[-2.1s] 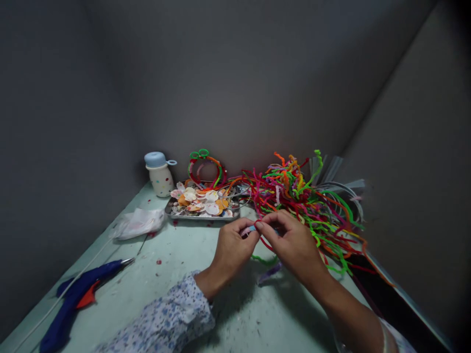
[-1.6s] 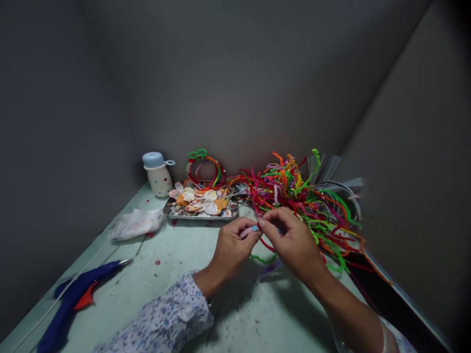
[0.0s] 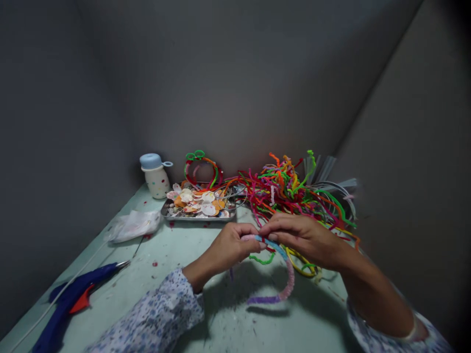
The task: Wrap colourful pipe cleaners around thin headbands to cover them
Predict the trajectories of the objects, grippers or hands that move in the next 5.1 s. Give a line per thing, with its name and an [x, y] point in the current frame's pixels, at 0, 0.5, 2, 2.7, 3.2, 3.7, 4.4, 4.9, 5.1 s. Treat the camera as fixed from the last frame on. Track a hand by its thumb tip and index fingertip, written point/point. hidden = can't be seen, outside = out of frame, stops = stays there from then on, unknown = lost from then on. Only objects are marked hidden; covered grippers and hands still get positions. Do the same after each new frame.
pastel pink, blue and purple wrapped headband: [274, 246] [269, 237] [254, 215] [249, 221] stops
short red pipe cleaner: [263, 238] [262, 233] [243, 212] [237, 219] [235, 219] [236, 221] [241, 223] stops
short red pipe cleaner: [264, 243] [264, 243] [264, 243] [264, 243] [262, 241] [266, 225] [265, 225] [260, 224] [256, 223]
left hand: [266, 247]/[264, 247] [263, 238]/[262, 240] [238, 205]/[242, 218] [251, 224]/[248, 227] [250, 229]/[245, 230] [251, 231]/[246, 232] [257, 233]/[254, 236] stops
right hand: [270, 236]/[259, 238] [268, 230]/[257, 228] [263, 221]/[258, 218] [259, 225]/[255, 223] [268, 248]/[269, 250] [270, 218]/[276, 223] [266, 223]/[262, 223] [263, 226]/[258, 223] [262, 227]/[254, 224]

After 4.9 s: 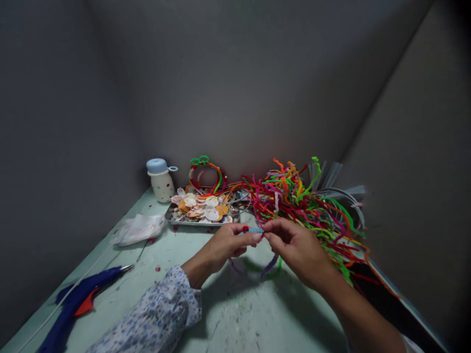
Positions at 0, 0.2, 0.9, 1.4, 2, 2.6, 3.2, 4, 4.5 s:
short red pipe cleaner: [263, 234] [261, 234] [269, 234] [269, 242] [270, 243] [267, 247] [267, 246] [262, 238] [262, 237]
left hand: [262, 236]/[258, 242] [262, 238]/[254, 242] [261, 248]/[262, 244] [267, 254]/[265, 247] [265, 249]/[263, 242] [262, 243]/[259, 240] [261, 241]/[260, 240] [268, 248]/[262, 242] [264, 244]/[260, 244]
right hand: [267, 234]/[262, 231] [266, 236]/[258, 232] [275, 230]/[274, 230] [276, 240]/[270, 242] [277, 246]/[263, 242] [267, 238]/[261, 235] [267, 239]/[261, 234] [267, 232]/[261, 231] [266, 234]/[260, 230]

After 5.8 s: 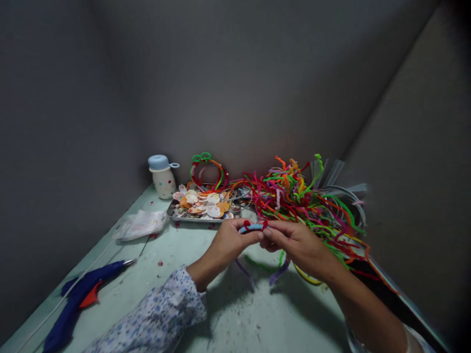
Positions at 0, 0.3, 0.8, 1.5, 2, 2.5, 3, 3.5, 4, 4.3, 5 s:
pastel pink, blue and purple wrapped headband: [255, 227] [255, 228] [258, 232] [258, 234] [261, 221] [257, 219] [255, 219] [255, 221] [253, 224] [254, 224] [258, 220]
short red pipe cleaner: [247, 225] [246, 225] [249, 229] [250, 230] [257, 216] [252, 215] [250, 214] [249, 215] [248, 218] [248, 218] [254, 215]
left hand: [265, 235]/[261, 236] [266, 237]/[261, 238] [267, 240]/[260, 243] [267, 242]/[262, 241] [252, 222]/[248, 209] [266, 230]/[265, 230] [263, 231]/[262, 234] [262, 232]/[261, 235] [257, 235]/[259, 241] [260, 240]/[258, 243] [261, 225]/[264, 236]
right hand: [265, 231]/[262, 243] [264, 230]/[259, 236] [267, 234]/[259, 235] [268, 237]/[262, 240] [270, 225]/[268, 231] [266, 225]/[263, 231] [261, 226]/[259, 231] [260, 228]/[257, 233] [260, 229]/[258, 237] [257, 228]/[259, 238] [264, 224]/[261, 228]

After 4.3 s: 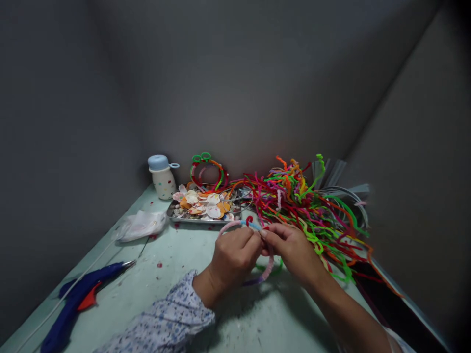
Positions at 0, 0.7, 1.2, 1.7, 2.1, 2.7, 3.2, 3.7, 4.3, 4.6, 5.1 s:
left hand: [261, 242]/[259, 245] [262, 226]/[265, 237] [265, 232]/[260, 237] [262, 238]/[259, 241] [264, 234]/[266, 234] [263, 232]/[261, 235] [264, 233]/[260, 236] [266, 231]/[266, 235] [256, 242]/[259, 246] [262, 237]/[264, 237] [264, 229]/[267, 237]
right hand: [258, 230]/[260, 240] [266, 226]/[262, 229] [264, 227]/[260, 231] [261, 231]/[259, 239] [265, 226]/[262, 231] [263, 228]/[261, 234] [262, 229]/[260, 234] [264, 227]/[261, 231] [261, 233]/[257, 239] [265, 227]/[262, 231] [267, 226]/[262, 231]

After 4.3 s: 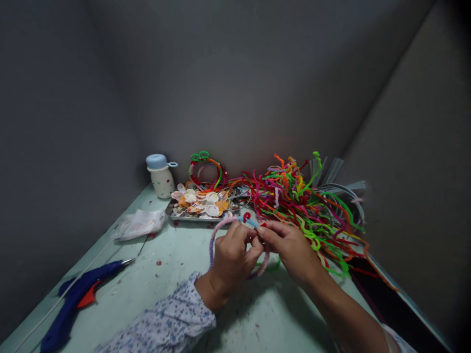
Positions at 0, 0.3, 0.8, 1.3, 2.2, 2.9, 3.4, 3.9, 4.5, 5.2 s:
pastel pink, blue and purple wrapped headband: [252, 222] [255, 217] [256, 217] [256, 218] [253, 222] [255, 217] [254, 218] [251, 215] [249, 213] [254, 216]
short red pipe cleaner: [263, 226] [264, 222] [264, 223] [265, 222] [263, 225] [265, 222] [266, 222] [261, 219] [257, 216] [261, 220]
left hand: [253, 238]/[256, 241] [258, 232]/[261, 232] [260, 225]/[264, 233] [262, 227]/[261, 231] [258, 236]/[262, 243] [263, 226]/[264, 232] [263, 227]/[263, 235] [260, 222]/[258, 229] [260, 221]/[258, 231] [263, 224]/[261, 235]
right hand: [258, 229]/[254, 235] [262, 223]/[259, 227] [263, 222]/[259, 227] [264, 223]/[258, 223] [258, 228]/[256, 232] [264, 223]/[259, 224] [262, 224]/[257, 227] [262, 225]/[261, 220] [261, 224]/[260, 226] [264, 230]/[260, 217]

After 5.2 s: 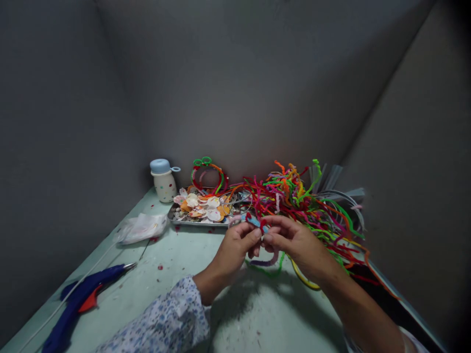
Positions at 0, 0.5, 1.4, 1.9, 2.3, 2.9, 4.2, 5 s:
left hand: [264, 229]/[262, 241] [264, 228]/[264, 239] [264, 234]/[264, 244] [261, 229]/[263, 241] [259, 228]/[263, 234] [257, 226]/[259, 232] [262, 227]/[261, 229] [264, 230]/[261, 236]
right hand: [265, 235]/[261, 222] [266, 236]/[265, 225] [264, 242]/[264, 234] [263, 234]/[260, 233] [265, 231]/[260, 233] [270, 222]/[268, 218] [267, 230]/[262, 219] [267, 234]/[263, 226]

